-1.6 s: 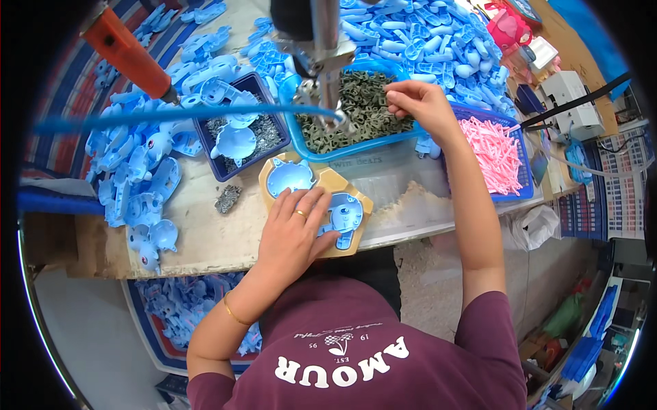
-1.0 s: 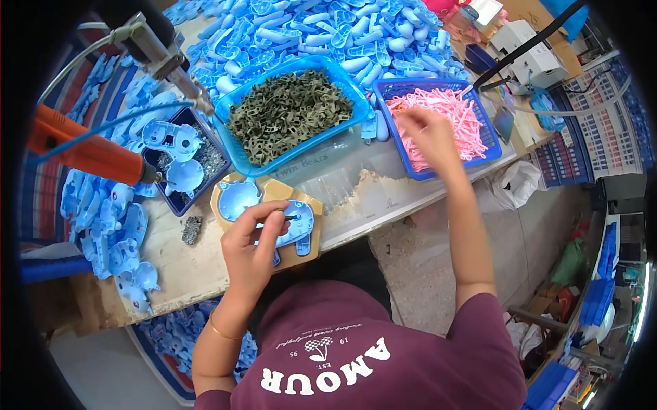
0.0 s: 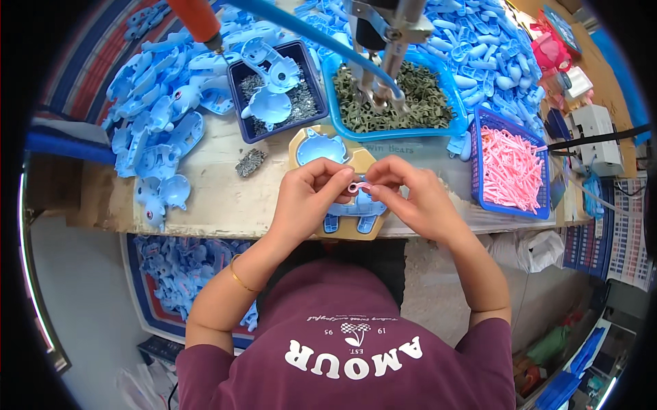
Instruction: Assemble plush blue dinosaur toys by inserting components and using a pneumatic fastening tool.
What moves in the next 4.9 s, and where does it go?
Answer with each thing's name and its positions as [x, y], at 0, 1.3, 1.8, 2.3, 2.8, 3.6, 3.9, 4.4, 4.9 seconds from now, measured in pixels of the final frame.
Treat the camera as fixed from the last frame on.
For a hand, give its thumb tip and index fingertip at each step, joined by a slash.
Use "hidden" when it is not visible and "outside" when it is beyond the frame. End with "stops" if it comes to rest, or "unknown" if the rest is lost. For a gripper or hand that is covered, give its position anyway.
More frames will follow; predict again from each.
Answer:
small olive green clip: [351, 180] [325, 189] [327, 187] hidden hidden [323, 189] stops
pink plastic lever: [362, 187] [333, 196] [334, 194] [336, 194] [348, 192] [354, 194] stops
orange electric screwdriver: [195, 17] [195, 17] [195, 17] [195, 17] [195, 17] [225, 29] [301, 9] [364, 4] [397, 40]
left hand: [346, 172]/[351, 175] [300, 167]/[306, 159] [307, 193]/[314, 181] [321, 217]/[327, 195] [322, 218]/[328, 197] [288, 162]/[287, 151] [295, 112]/[299, 107] [305, 108]/[305, 103] [351, 176]/[342, 167]
right hand: [371, 192]/[370, 181] [340, 200]/[341, 194] [343, 198]/[343, 192] [349, 200]/[344, 192] [368, 198]/[372, 193] [196, 55]/outside [232, 14]/outside [312, 39]/outside [311, 98]/[308, 74]

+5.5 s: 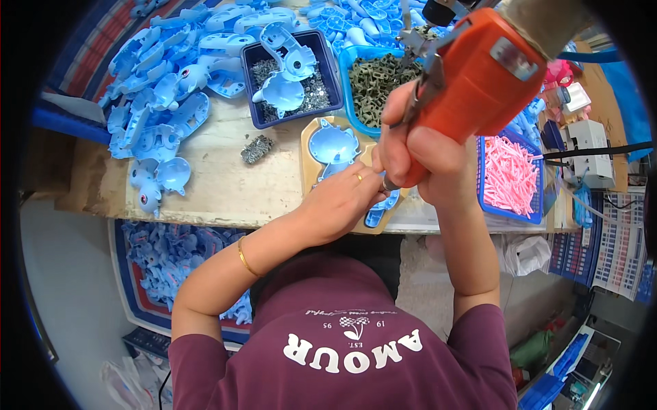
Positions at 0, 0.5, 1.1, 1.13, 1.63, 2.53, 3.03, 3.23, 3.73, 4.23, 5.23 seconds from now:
blue dinosaur body shell: [341, 164] [341, 164] [341, 164] [341, 164] [341, 164] [341, 164] [360, 184] [260, 256] hidden hidden hidden
blue toy front leg: [340, 215] [340, 215] [340, 215] [340, 215] [340, 215] [340, 215] [335, 227] [231, 302] hidden hidden hidden
blue toy hind leg: [374, 217] [374, 217] [374, 217] [374, 217] [374, 217] [374, 217] [374, 228] [286, 289] hidden hidden hidden
pink plastic lever: [366, 187] [366, 187] [366, 187] [366, 187] [366, 187] [366, 187] [361, 193] [256, 261] hidden hidden hidden
orange electric screwdriver: [467, 90] [443, 111] [430, 83] [422, 71] [230, 26] stops
black and silver pneumatic fastening tool: [436, 20] [436, 20] [436, 20] [436, 20] [436, 20] [443, 91] [469, 26] [377, 16] stops
blue toy front leg: hidden hidden hidden hidden hidden hidden hidden hidden [496, 89] [389, 163] hidden
left hand: [381, 202]/[377, 189] [372, 207]/[376, 179] [368, 202]/[366, 180] [366, 200]/[364, 178] [325, 205]/[328, 190] [332, 214]/[340, 201] [329, 216]/[329, 205] [220, 291]/[211, 281] [228, 243]/[233, 202] [365, 187]/[367, 169] [369, 235]/[382, 218]
right hand: [402, 130]/[380, 104] [400, 135]/[392, 120] [377, 129]/[377, 93] [371, 126]/[368, 80] unknown

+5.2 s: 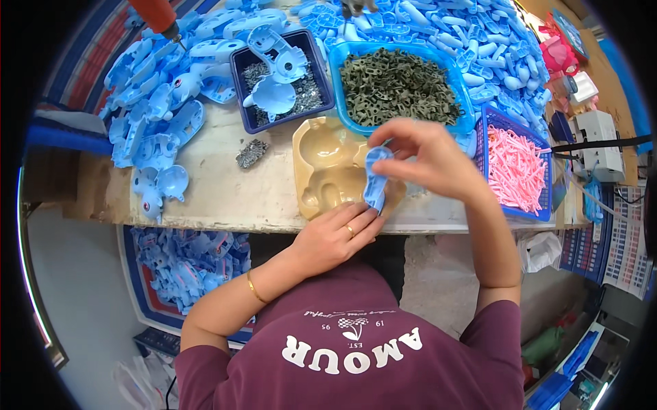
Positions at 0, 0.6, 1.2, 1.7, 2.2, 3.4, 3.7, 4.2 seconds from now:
blue toy front leg: hidden [333, 197] [333, 215] stops
blue toy hind leg: [377, 174] [380, 196] [369, 217] stops
blue dinosaur body shell: [165, 181] [165, 181] [160, 182] [250, 203] [348, 177] stops
small olive green clip: hidden hidden hidden hidden hidden [406, 100] [426, 110] [366, 164]
left hand: [368, 236]/[380, 219] [337, 236]/[353, 219] [192, 193]/[185, 177] [183, 215]/[201, 214] [323, 215]/[316, 160] [356, 209]/[359, 167] [363, 205]/[366, 161] [362, 163]/[365, 160]
right hand: [379, 169]/[375, 146] [384, 193]/[385, 173] [387, 182]/[384, 172] [320, 195]/[305, 152] [359, 220]/[341, 184] [412, 99]/[415, 90] [425, 116]/[422, 110] [466, 161]/[467, 149]

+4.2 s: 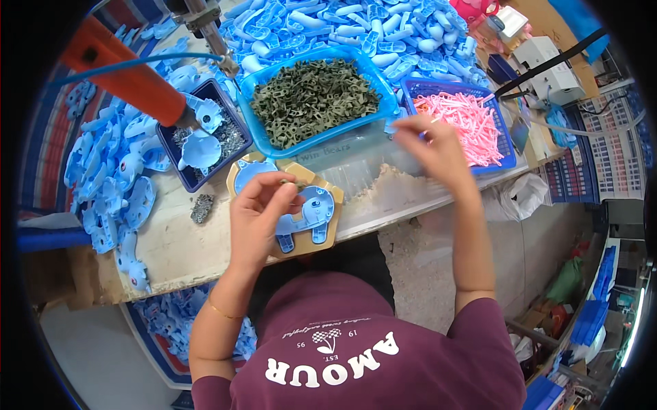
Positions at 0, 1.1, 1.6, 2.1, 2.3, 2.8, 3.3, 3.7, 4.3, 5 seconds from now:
orange electric screwdriver: [123, 74] [123, 74] [123, 74] [123, 74] [123, 74] [123, 74] [123, 74] [123, 74] [123, 74] [231, 54]
small olive green clip: [296, 186] [292, 201] [291, 200] [281, 209] [269, 214] [269, 212] hidden hidden hidden [259, 217]
pink plastic lever: hidden [365, 171] [301, 205] [290, 214] [277, 219] [281, 217] [292, 211] [297, 208] [290, 210] [275, 222]
left hand: [290, 187]/[294, 181] [284, 192]/[291, 191] [291, 195]/[297, 199] [256, 191]/[259, 182] [247, 195]/[250, 185] [268, 229]/[266, 218] [287, 239]/[281, 218] unknown
right hand: [399, 144]/[397, 132] [380, 167]/[372, 145] [313, 206]/[314, 192] [300, 214]/[299, 205] [288, 218]/[291, 210] [290, 214]/[293, 209] [311, 211]/[309, 202] [318, 206]/[320, 199] [310, 209]/[307, 196] [143, 142]/[152, 87]

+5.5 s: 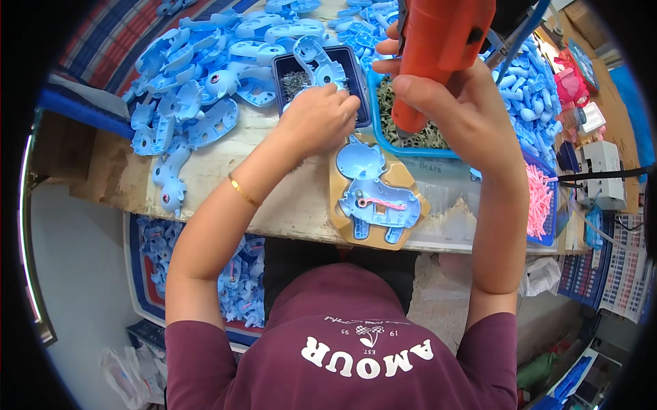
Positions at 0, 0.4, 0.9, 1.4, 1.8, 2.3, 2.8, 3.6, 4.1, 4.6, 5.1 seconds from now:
orange electric screwdriver: [439, 46] [476, 77] [497, 102] [486, 134] [472, 141] [460, 134] outside stops
black and silver pneumatic fastening tool: [513, 36] [513, 36] [513, 36] [513, 36] [513, 36] [513, 36] [513, 36] [473, 101] [517, 81] [467, 26] [467, 26]
blue toy front leg: [361, 229] [361, 229] [361, 229] [361, 229] [361, 229] [361, 229] [361, 229] [361, 229] [361, 229] [317, 265] hidden
blue toy hind leg: [393, 235] [393, 235] [393, 235] [393, 235] [393, 235] [393, 235] [393, 235] [393, 235] [393, 235] [365, 276] hidden
blue dinosaur body shell: [372, 190] [372, 190] [372, 190] [372, 190] [372, 190] [372, 190] [372, 190] [372, 190] [372, 190] [359, 218] hidden
pink plastic lever: [382, 203] [382, 203] [382, 203] [382, 203] [382, 203] [382, 203] [382, 203] [382, 203] [382, 203] [366, 233] hidden
left hand: [348, 117]/[344, 114] [386, 188]/[378, 181] [392, 202]/[387, 192] [393, 220]/[397, 193] [387, 222]/[385, 204] [385, 220]/[386, 202] [346, 220]/[355, 205] [359, 231]/[372, 210] [361, 228]/[372, 210] [314, 249]/[315, 239] [205, 278]/[196, 244]
right hand: [395, 85]/[396, 29] [400, 123]/[387, 83] [435, 129]/[410, 100] [445, 163]/[426, 133] [429, 162]/[419, 140] [416, 161]/[413, 135] unknown

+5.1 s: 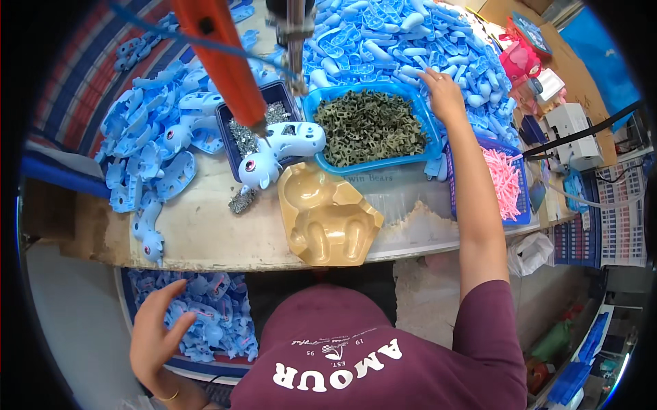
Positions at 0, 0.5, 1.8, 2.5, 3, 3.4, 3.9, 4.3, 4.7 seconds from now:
blue dinosaur body shell: [279, 149] [279, 149] [279, 149] [292, 171] [332, 213] [329, 214] [332, 211] stops
blue toy front leg: hidden hidden [312, 239] [308, 253] [308, 253] [308, 253] hidden hidden hidden
blue toy hind leg: hidden [395, 174] [352, 237] [348, 250] stops
small olive green clip: hidden hidden hidden hidden hidden hidden hidden [362, 139] [378, 152]
left hand: [190, 318]/[177, 289] [350, 248]/[367, 219] [313, 257]/[314, 236] [248, 183]/[248, 158] [266, 187]/[262, 158] [327, 243]/[326, 205] [339, 242]/[342, 206] [338, 243]/[342, 207] [346, 231]/[343, 195]
right hand: [433, 88]/[426, 75] [398, 166]/[389, 153] [357, 223]/[360, 209] [346, 193]/[332, 164] [356, 244]/[362, 192] [364, 246]/[360, 202] [365, 239]/[359, 204] [364, 138]/[361, 135] [385, 153]/[377, 150]

